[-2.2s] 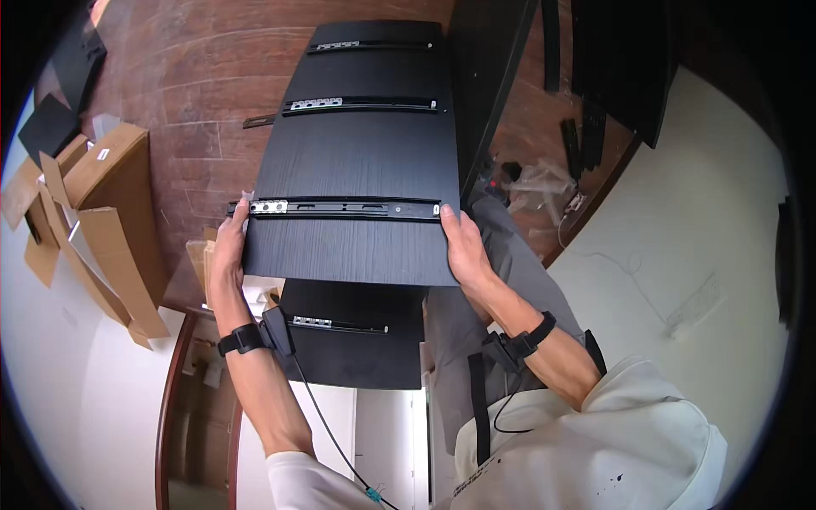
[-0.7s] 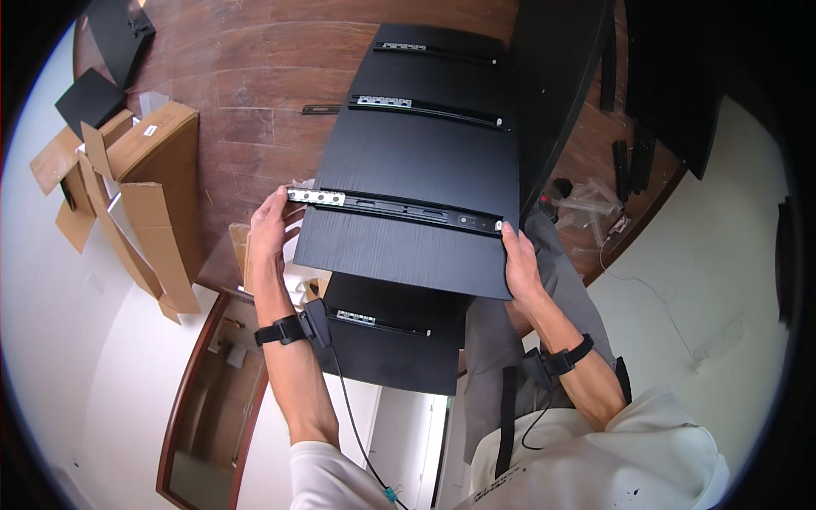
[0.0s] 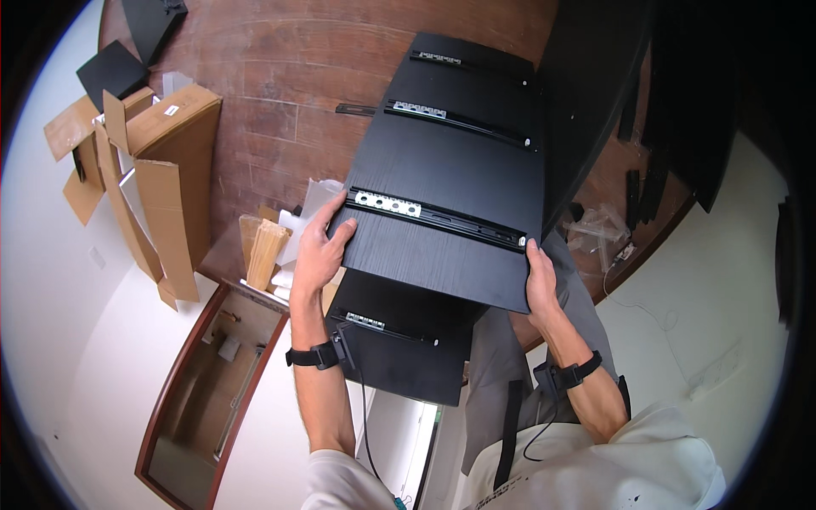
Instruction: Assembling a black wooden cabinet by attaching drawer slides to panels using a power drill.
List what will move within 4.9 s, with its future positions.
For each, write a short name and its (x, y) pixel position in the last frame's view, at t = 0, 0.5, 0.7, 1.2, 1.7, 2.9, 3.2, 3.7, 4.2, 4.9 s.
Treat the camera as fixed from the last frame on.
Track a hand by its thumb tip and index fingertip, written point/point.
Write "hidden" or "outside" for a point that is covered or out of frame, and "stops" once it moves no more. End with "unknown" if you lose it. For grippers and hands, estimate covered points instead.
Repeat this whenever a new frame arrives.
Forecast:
black wooden panel with drawer slides: (449, 172) (445, 166) (434, 168) (518, 44) (503, 51) (474, 121) (481, 119) (506, 115) (510, 118) (500, 116)
black metal drawer slide: (433, 219) (436, 216) (441, 189) hidden hidden (465, 139) (473, 132) (486, 126) (495, 124) (499, 118)
left hand: (352, 220)/(345, 194) (330, 208)/(331, 192) (287, 198)/(325, 173) (411, 97)/(400, 62) (397, 54)/(358, 25) (278, 139)/(327, 115) (267, 124)/(326, 100) (231, 127)/(314, 75) (236, 113)/(317, 65) (231, 103)/(321, 68)
right hand: (533, 238)/(512, 241) (508, 245)/(506, 240) (525, 227)/(520, 231) (658, 112)/(625, 139) (653, 109)/(621, 138) (575, 181)/(550, 204) (586, 181)/(566, 199) (587, 186)/(571, 208) (595, 189)/(578, 212) (614, 191)/(600, 226)

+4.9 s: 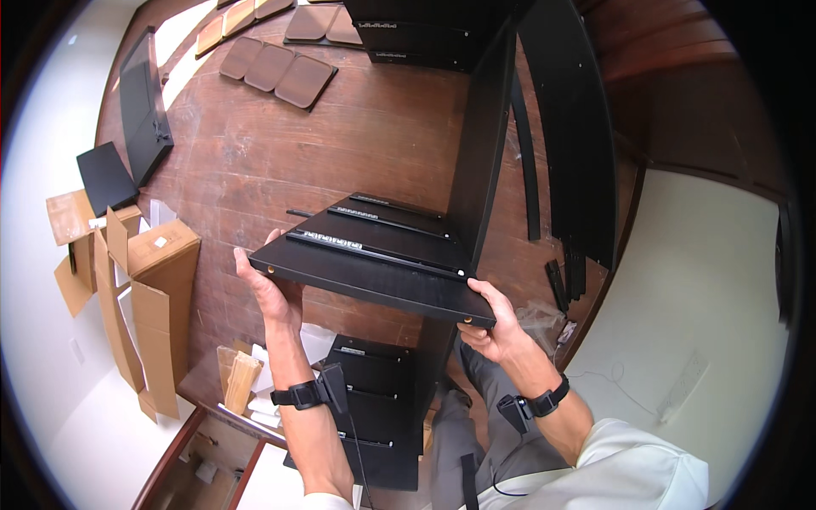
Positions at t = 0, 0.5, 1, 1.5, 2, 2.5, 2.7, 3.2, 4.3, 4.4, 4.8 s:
black wooden panel with drawer slides: (376, 252) (383, 254) (388, 258) (375, 253) (381, 250) (384, 248) (384, 252) (381, 227) (314, 189) (336, 204) (402, 256)
blue cordless power drill: hidden hidden hidden (489, 326) (489, 326) (489, 326) (489, 326) (489, 326) (482, 338) (493, 348) (433, 345)
black metal drawer slide: (376, 254) (377, 254) (378, 256) (371, 259) (383, 262) (379, 255) (384, 247) hidden hidden hidden (413, 254)
left hand: (233, 250)/(280, 232) (231, 251)/(277, 231) (244, 241)/(282, 236) (270, 253)/(274, 253) (291, 231)/(312, 253) (303, 228)/(310, 249) (295, 202)/(287, 189) (311, 236)/(336, 211) (259, 216)/(270, 172) (265, 226)/(284, 183) (316, 263)/(373, 247)
right hand: (475, 276)/(467, 303) (472, 276)/(466, 303) (471, 281)/(447, 297) (454, 292)/(439, 305) (475, 303)/(451, 314) (457, 292)/(449, 303) (447, 277)/(443, 286) (468, 310)/(456, 311) (487, 324)/(494, 333) (508, 337)/(504, 344) (454, 367)/(443, 335)

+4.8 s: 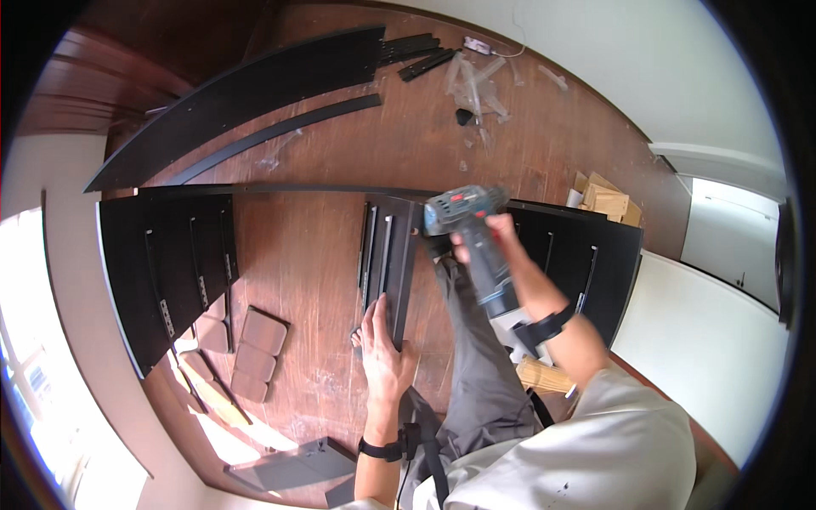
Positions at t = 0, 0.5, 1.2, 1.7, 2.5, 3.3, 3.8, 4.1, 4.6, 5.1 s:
black wooden panel with drawer slides: (388, 268) (371, 275) (458, 322) (449, 344) (363, 276) (355, 264) (355, 263) (352, 258) (351, 256) (360, 279)
blue cordless power drill: (472, 233) (461, 313) (531, 384) (523, 416) (448, 300) (437, 273) (441, 266) (448, 301) (436, 324) (437, 324)
black metal drawer slide: (385, 258) (435, 301) (483, 343) (473, 397) (403, 303) (397, 285) (397, 282) (397, 278) (399, 278) (401, 298)
left hand: (396, 344)/(379, 298) (393, 365)/(372, 315) (466, 421)/(467, 391) (387, 298)/(396, 305) (289, 290)/(294, 282) (290, 285)/(293, 276) (295, 288)/(302, 288) (297, 285)/(301, 290) (306, 289)/(307, 294) (312, 306)/(304, 310)
right hand: (493, 214)/(462, 223) (459, 324)/(448, 293) (527, 392)/(519, 368) (518, 421)/(514, 399) (447, 301)/(445, 293) (429, 280)/(434, 273) (432, 277)/(447, 270) (436, 304)/(442, 294) (425, 323)/(432, 309) (425, 323)/(427, 321)

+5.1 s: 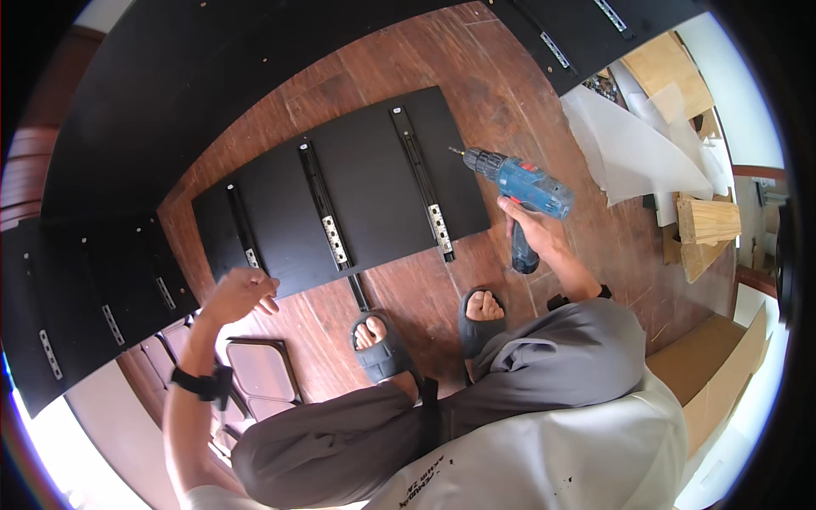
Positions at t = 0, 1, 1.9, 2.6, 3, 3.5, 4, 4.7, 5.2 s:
blue cordless power drill: (523, 194) (519, 230) (510, 214) (515, 235) (514, 239) (508, 235) (485, 225) (479, 227) (488, 221)
left hand: (279, 282)/(276, 297) (451, 261)/(452, 268) (447, 251)/(438, 267) (453, 243)/(431, 244) (451, 236)/(429, 242) (450, 233)/(432, 242) (447, 232)/(433, 239) (450, 230)/(437, 237) (455, 229)/(438, 236)
right hand: (497, 199)/(503, 201) (496, 235)/(500, 232) (485, 224)/(493, 226) (491, 246)/(495, 241) (492, 253)/(495, 242) (486, 248)/(490, 236) (476, 240)/(484, 230) stops

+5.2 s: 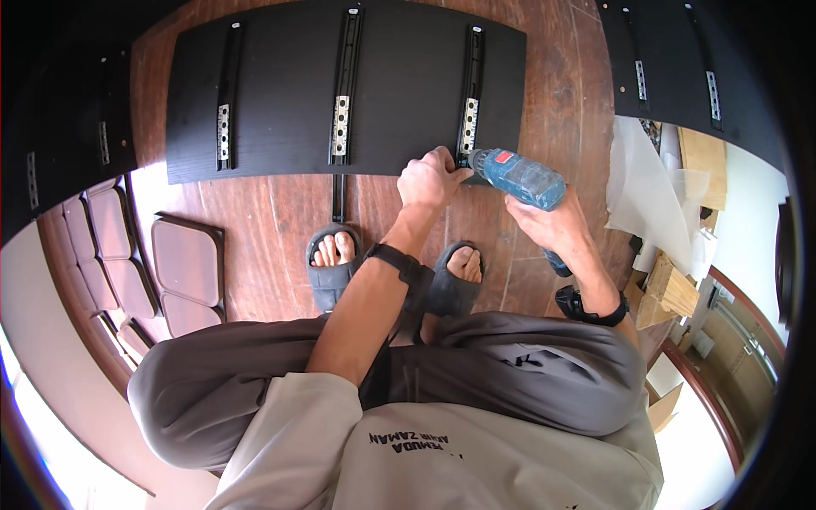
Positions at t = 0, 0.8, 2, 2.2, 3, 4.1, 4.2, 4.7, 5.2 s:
blue cordless power drill: (522, 184) (526, 194) (560, 139) (567, 129) (546, 75) (528, 52) (532, 51) (538, 55) (576, 89)
left hand: (469, 173)/(447, 172) (466, 163)/(463, 150) (458, 166)/(431, 196) (449, 202)/(430, 223) (456, 180)/(444, 214) (455, 185)/(450, 202) (455, 184)/(449, 200) (456, 182)/(451, 199) (431, 144)/(450, 160)
right hand: (509, 199)/(517, 195) (510, 206)/(519, 197) (534, 146)/(536, 150) (540, 132)/(542, 137) (518, 84)/(525, 94) (517, 66)/(523, 77) (519, 66)/(524, 77) (519, 71)/(526, 80) (548, 95)/(546, 86)

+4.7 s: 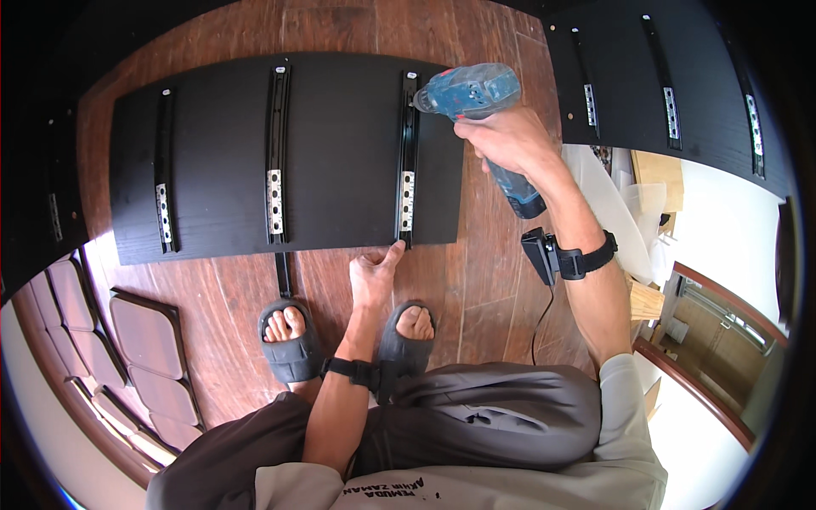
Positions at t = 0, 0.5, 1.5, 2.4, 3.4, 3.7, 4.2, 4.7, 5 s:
blue cordless power drill: (478, 105) (519, 141) (514, 268) (521, 177) (501, 139) (502, 146) (514, 165) (510, 211) (513, 224)
black metal drawer slide: (407, 159) (408, 160) (397, 156) (396, 167) (400, 183) stops
left hand: (399, 241)/(397, 257) (369, 211)/(390, 225) (414, 192)/(373, 192) (410, 210)/(377, 211) (399, 226)/(381, 211) (398, 209)/(381, 215) (396, 200)/(378, 210) (397, 197)/(383, 200) (399, 192)/(385, 194)
right hand: (457, 126)/(466, 133) (489, 152)/(488, 139) (498, 278)/(485, 254) (493, 181)/(489, 182) (471, 148)/(474, 151) (473, 154)/(473, 156) (484, 170)/(484, 170) (482, 217)/(481, 212) (490, 229)/(486, 216)

